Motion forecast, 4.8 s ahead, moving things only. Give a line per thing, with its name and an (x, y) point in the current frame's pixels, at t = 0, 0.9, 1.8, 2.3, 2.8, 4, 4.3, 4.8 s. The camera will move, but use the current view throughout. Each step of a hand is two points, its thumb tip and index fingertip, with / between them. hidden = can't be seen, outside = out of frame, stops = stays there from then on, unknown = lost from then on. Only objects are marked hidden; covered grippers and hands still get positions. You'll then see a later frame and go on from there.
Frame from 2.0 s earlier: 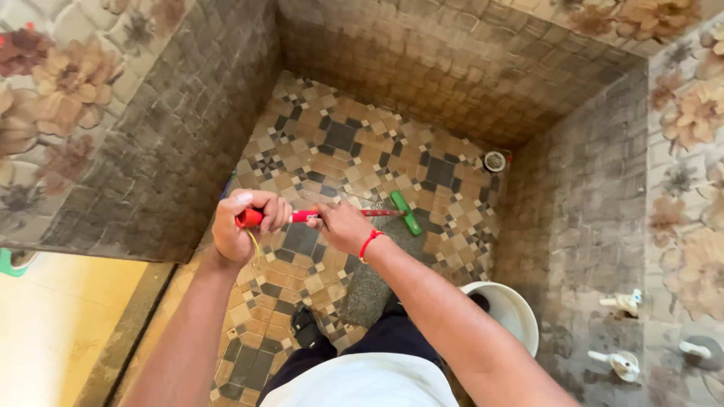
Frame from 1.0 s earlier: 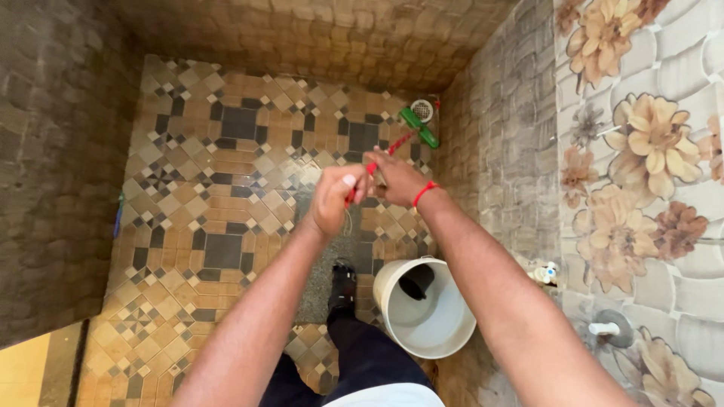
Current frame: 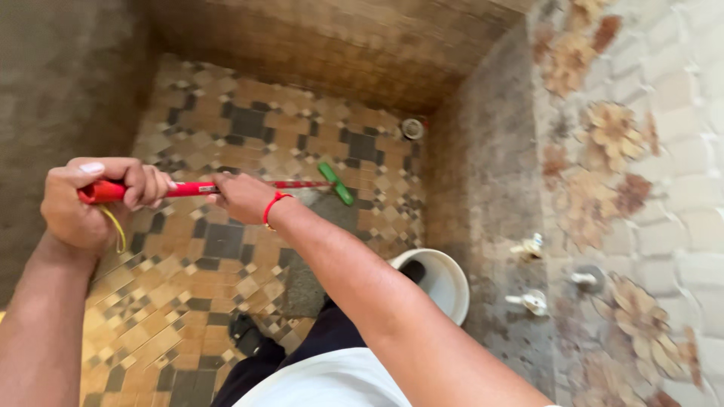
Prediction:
green floor squeegee with red handle: (278, 184) (356, 160) (392, 140) (287, 182) (196, 251) (364, 155) (409, 130) (397, 132)
left hand: (92, 165)/(124, 206) (264, 155)/(280, 185) (343, 144)/(345, 166) (201, 207)/(218, 231) (8, 285)/(54, 311) (301, 169)/(310, 194) (386, 148)/(386, 167) (366, 138)/(364, 160)
right hand: (209, 199)/(216, 187) (314, 182)/(313, 173) (354, 174)/(352, 160) (265, 209)/(261, 190) (163, 271)/(175, 259) (339, 188)/(337, 180) (392, 164)/(389, 156) (376, 164)/(368, 147)

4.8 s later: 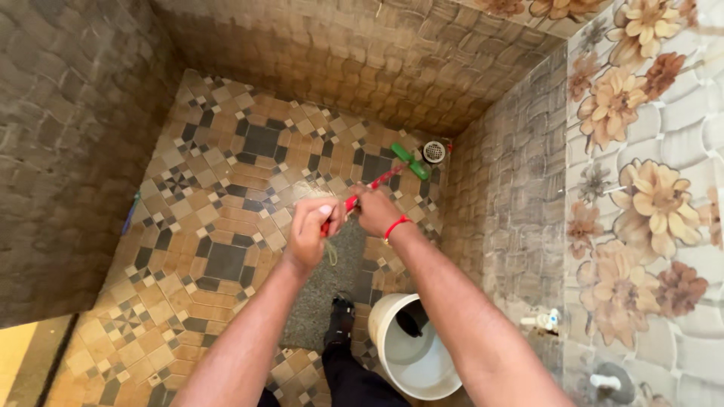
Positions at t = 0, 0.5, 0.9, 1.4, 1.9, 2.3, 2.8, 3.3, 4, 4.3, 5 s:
green floor squeegee with red handle: (376, 184) (268, 248) (202, 295) (242, 287) (314, 257) (390, 197) (427, 160) (350, 200) (178, 267) (189, 255) (296, 156)
left hand: (328, 209)/(326, 230) (155, 302)/(172, 320) (36, 380)/(71, 395) (144, 358)/(159, 376) (231, 301)/(237, 320) (349, 232)/(347, 250) (392, 169)/(388, 192) (290, 242)/(291, 260) (34, 344)/(68, 359) (70, 341)/(104, 354) (255, 194)/(252, 216)
right hand: (359, 207)/(351, 188) (258, 259)/(255, 238) (190, 309)/(198, 290) (244, 294)/(242, 276) (296, 268)/(295, 255) (366, 221)/(364, 211) (398, 184)/(396, 174) (330, 224)/(328, 206) (183, 283)/(182, 265) (189, 283)/(194, 263) (285, 194)/(287, 183)

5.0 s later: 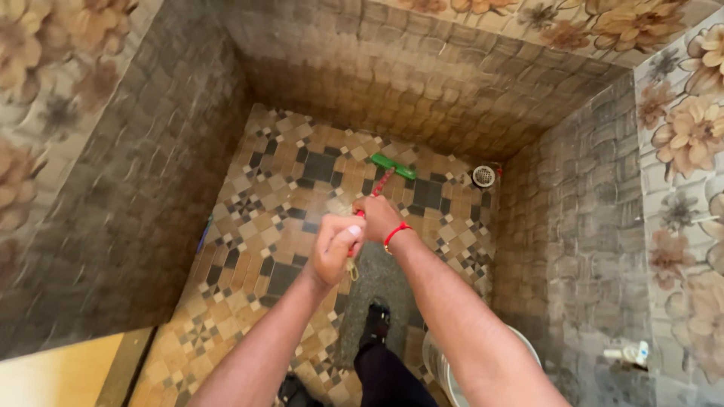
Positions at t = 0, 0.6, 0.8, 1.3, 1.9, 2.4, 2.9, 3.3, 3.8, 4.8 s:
green floor squeegee with red handle: (376, 191) (417, 139) (420, 131) (433, 118) (419, 136) (371, 215) (286, 299) (262, 346) (297, 342) (448, 211)
left hand: (355, 231)/(348, 251) (442, 167)/(422, 172) (442, 152)/(427, 159) (453, 128)/(437, 138) (433, 154)/(418, 163) (348, 282)/(339, 286) (212, 376)/(213, 374) outside outside (414, 248)/(417, 238)
right hand: (355, 224)/(356, 214) (396, 179)/(399, 173) (397, 165)/(399, 166) (402, 156)/(408, 155) (392, 173)/(397, 168) (337, 246)/(344, 241) (259, 317)/(265, 304) (212, 363)/(211, 342) (233, 356)/(239, 342) (426, 236)/(421, 231)

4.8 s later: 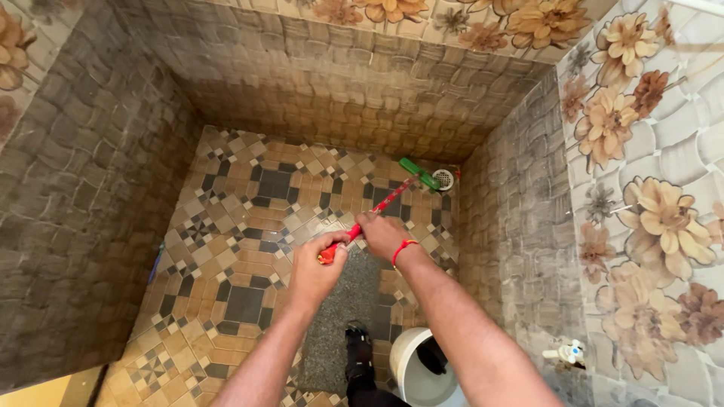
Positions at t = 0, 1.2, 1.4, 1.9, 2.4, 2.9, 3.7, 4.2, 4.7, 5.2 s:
green floor squeegee with red handle: (381, 207) (192, 330) (206, 314) (308, 227) (394, 166) (370, 181) (215, 299) (246, 284) (365, 221) (389, 207)
left hand: (341, 248)/(345, 237) (72, 388)/outside (103, 357)/(117, 388) (230, 240)/(235, 269) (360, 180)/(366, 199) (329, 193)/(334, 213) (92, 319)/(97, 354) (151, 313)/(159, 340) (326, 247)/(327, 267) (373, 232)/(374, 244)
right hand: (367, 233)/(362, 228) (170, 353)/(156, 338) (179, 343)/(171, 333) (274, 255)/(269, 242) (372, 200)/(365, 185) (347, 211)/(338, 197) (179, 316)/(171, 304) (209, 310)/(197, 295) (347, 253)/(335, 231) (372, 242)/(368, 213)

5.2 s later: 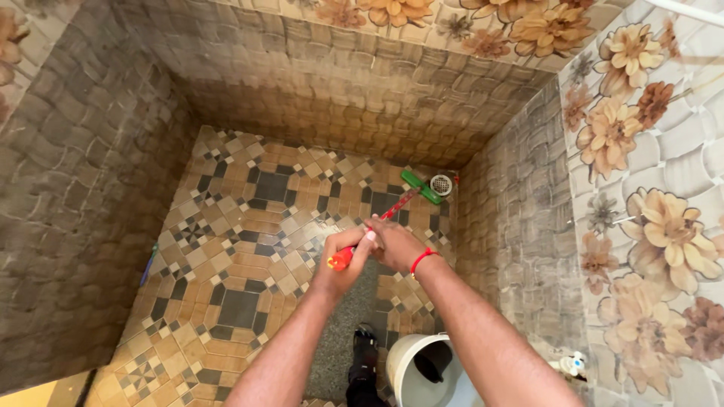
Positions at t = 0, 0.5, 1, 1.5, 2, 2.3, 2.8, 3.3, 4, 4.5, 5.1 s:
green floor squeegee with red handle: (388, 214) (320, 254) (214, 308) (251, 292) (377, 246) (418, 229) (348, 249) (210, 294) (258, 221) (326, 149) (315, 170)
left hand: (370, 237)/(372, 250) (260, 270)/(265, 291) (49, 321)/(58, 357) (120, 301)/(123, 334) (336, 267)/(344, 281) (401, 249)/(402, 259) (303, 278)/(313, 288) (143, 325)/(162, 339) (220, 269)/(223, 283) (302, 172)/(298, 192) (272, 200)/(275, 218)
right hand: (371, 248)/(367, 219) (292, 274)/(281, 255) (155, 322)/(139, 305) (205, 310)/(187, 291) (353, 271)/(347, 253) (394, 249)/(390, 233) (318, 273)/(316, 252) (191, 315)/(195, 301) (244, 256)/(249, 246) (306, 190)/(307, 180) (286, 208)/(290, 198)

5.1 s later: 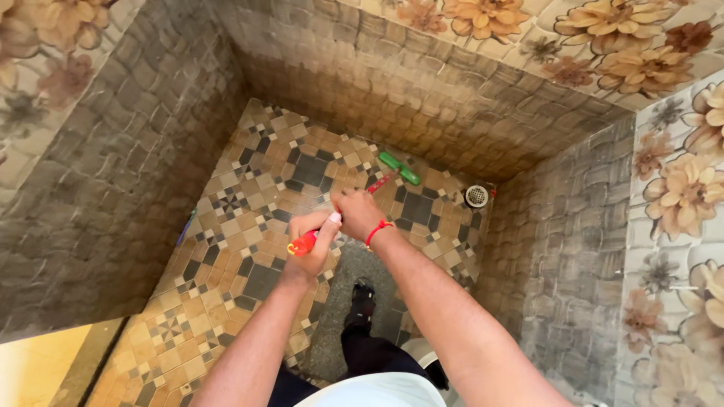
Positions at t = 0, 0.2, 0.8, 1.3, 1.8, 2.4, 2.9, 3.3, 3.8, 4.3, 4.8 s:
green floor squeegee with red handle: (373, 189) (354, 214) (279, 304) (311, 291) (404, 240) (468, 214) (400, 249) (308, 282) (266, 290) (354, 250) (444, 216)
left hand: (337, 219)/(335, 235) (312, 251)/(305, 268) (175, 316)/(177, 339) (224, 305)/(220, 329) (339, 240)/(334, 266) (446, 241)/(440, 249) (354, 288)/(359, 294) (247, 323)/(252, 310) (38, 394)/(66, 357) (235, 265)/(252, 295) (399, 231)/(399, 256)
right hand: (334, 218)/(340, 209) (315, 239)/(321, 231) (228, 303)/(228, 292) (265, 295)/(265, 286) (354, 251)/(351, 240) (431, 232)/(429, 224) (359, 273)/(355, 262) (272, 287)/(272, 272) (201, 318)/(221, 298) (301, 264)/(310, 247) (404, 235)/(407, 224)

